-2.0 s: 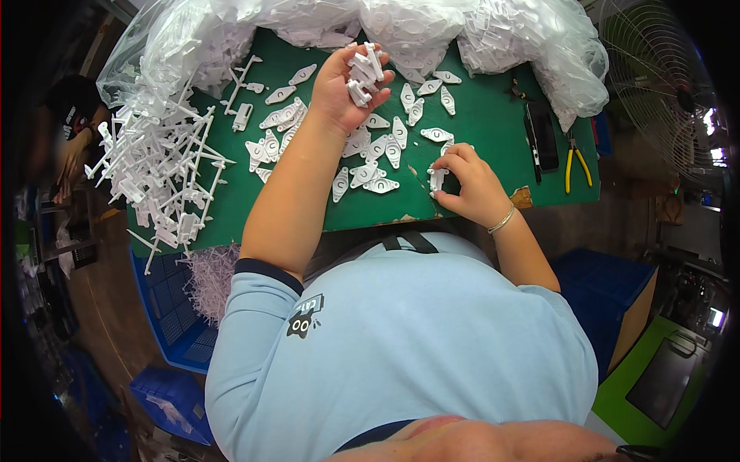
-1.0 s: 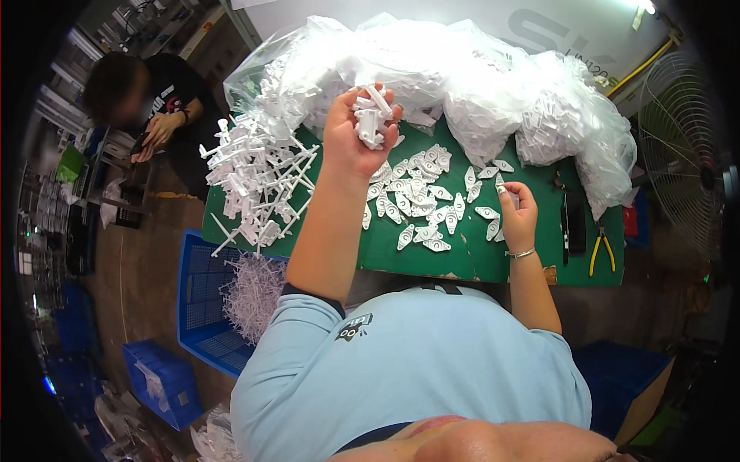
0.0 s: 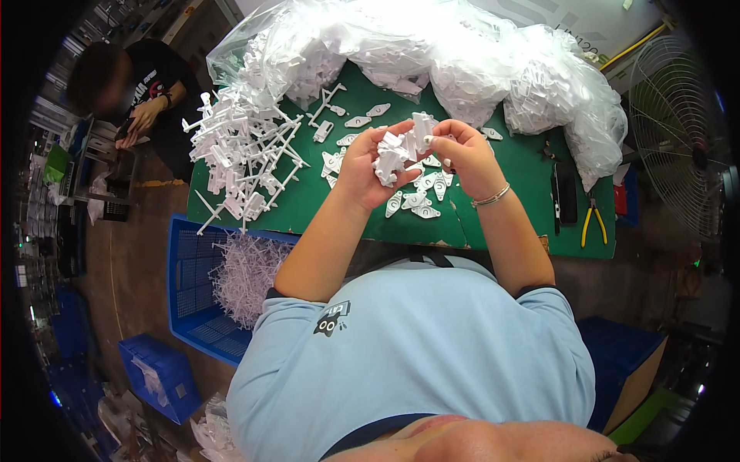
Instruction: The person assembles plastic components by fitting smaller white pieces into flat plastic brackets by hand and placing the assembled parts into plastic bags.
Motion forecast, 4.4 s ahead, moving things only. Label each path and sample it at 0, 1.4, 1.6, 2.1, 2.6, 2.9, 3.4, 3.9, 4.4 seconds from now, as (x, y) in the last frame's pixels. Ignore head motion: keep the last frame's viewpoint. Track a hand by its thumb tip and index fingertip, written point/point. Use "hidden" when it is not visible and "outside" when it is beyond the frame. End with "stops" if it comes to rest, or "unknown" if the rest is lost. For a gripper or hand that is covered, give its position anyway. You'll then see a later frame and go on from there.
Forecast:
handful of small white plastic pieces: (399, 150) (310, 168) (235, 122) (225, 40) hidden hidden hidden hidden hidden
few small white plastic pieces: (425, 129) (515, 187) (521, 196) (517, 199) (516, 200) (515, 199) (514, 202) (515, 204) (503, 99)
left hand: (379, 129)/(411, 121) (295, 137)/(314, 124) (219, 95)/(239, 75) (206, 30)/(217, 30) (218, 12)/(233, 12) (278, 42)/(273, 54) (325, 61)/(311, 48) (370, 88)/(370, 67) (384, 79)/(377, 61)
right hand: (434, 138)/(433, 136) (529, 161)/(513, 169) (536, 172)/(522, 179) (526, 178)/(516, 185) (527, 180)/(517, 186) (527, 180)/(516, 187) (526, 181)/(515, 188) (525, 183)/(516, 190) (496, 77)/(490, 87)

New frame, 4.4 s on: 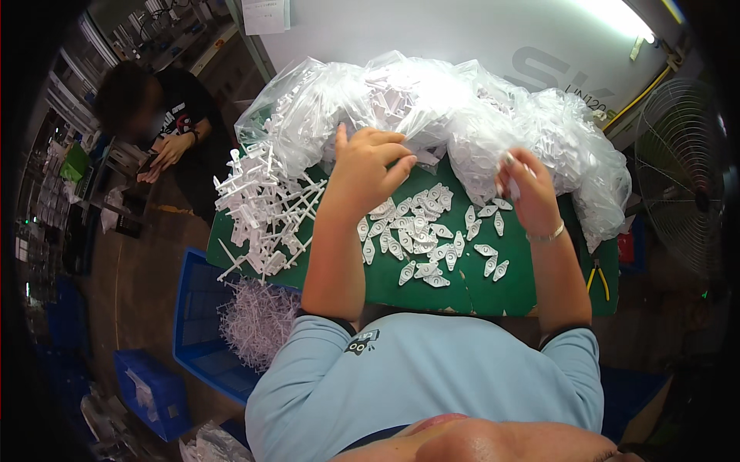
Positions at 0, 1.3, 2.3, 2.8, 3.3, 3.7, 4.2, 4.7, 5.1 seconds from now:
clear plastic bag of white parts: (402, 106) (387, 101) (402, 95) (418, 102) (432, 127) stops
pile of flat white plastic brackets: (419, 231) (419, 231) (419, 231) (419, 231) (419, 231) (419, 231) (438, 231) (440, 231) (444, 230)
left hand: (403, 159)/(397, 139) (338, 122)/(337, 113) (348, 122)/(346, 102) (365, 21)/(370, 6) (368, 71)/(354, 41) (383, 244)/(367, 207) (432, 264)/(421, 230) (391, 212)/(362, 188) (415, 236)/(394, 208)
right hand: (507, 157)/(500, 167) (412, 110)/(403, 105) (496, 64)/(501, 47) (531, 246)/(532, 234) (513, 264)/(514, 257) (501, 273)/(508, 258) (469, 281)/(484, 247) (446, 294)/(466, 248) (449, 290)/(466, 248)

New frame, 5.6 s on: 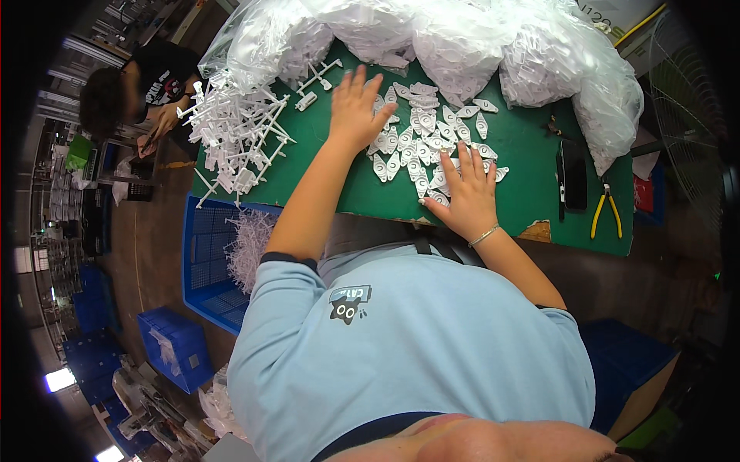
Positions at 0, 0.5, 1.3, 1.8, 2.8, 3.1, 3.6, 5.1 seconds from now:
pile of flat white plastic brackets: (428, 136) (449, 140) stops
left hand: (391, 105)/(374, 76) (436, 122)/(414, 101) (418, 189)/(407, 141) (408, 233)/(412, 225) (393, 264)/(394, 256) (406, 256)/(408, 249) (438, 227)/(438, 221) (406, 210)/(407, 201)
right hand: (429, 200)/(446, 154) (434, 194)/(459, 145) (486, 202)/(520, 167) (489, 199)/(517, 172) (506, 201)/(531, 181) (504, 202)/(529, 180) (494, 226)/(514, 192) (506, 204)/(527, 171)

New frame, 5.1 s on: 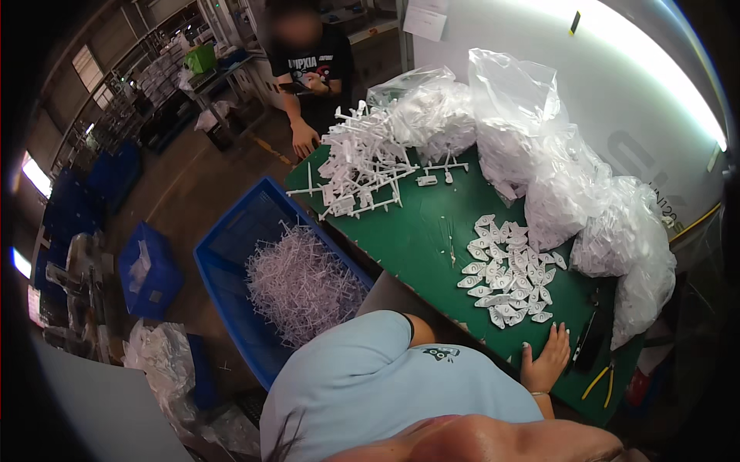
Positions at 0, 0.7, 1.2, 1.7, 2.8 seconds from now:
left hand: (440, 314)/(444, 308) (417, 322)/(421, 317) (430, 307)/(423, 308) (477, 310)/(488, 266) (485, 208)/(481, 201)
right hand: (527, 346)/(557, 327) (534, 342)/(559, 325) (527, 346)/(555, 327) (561, 349)/(586, 337) (571, 336)/(575, 327)

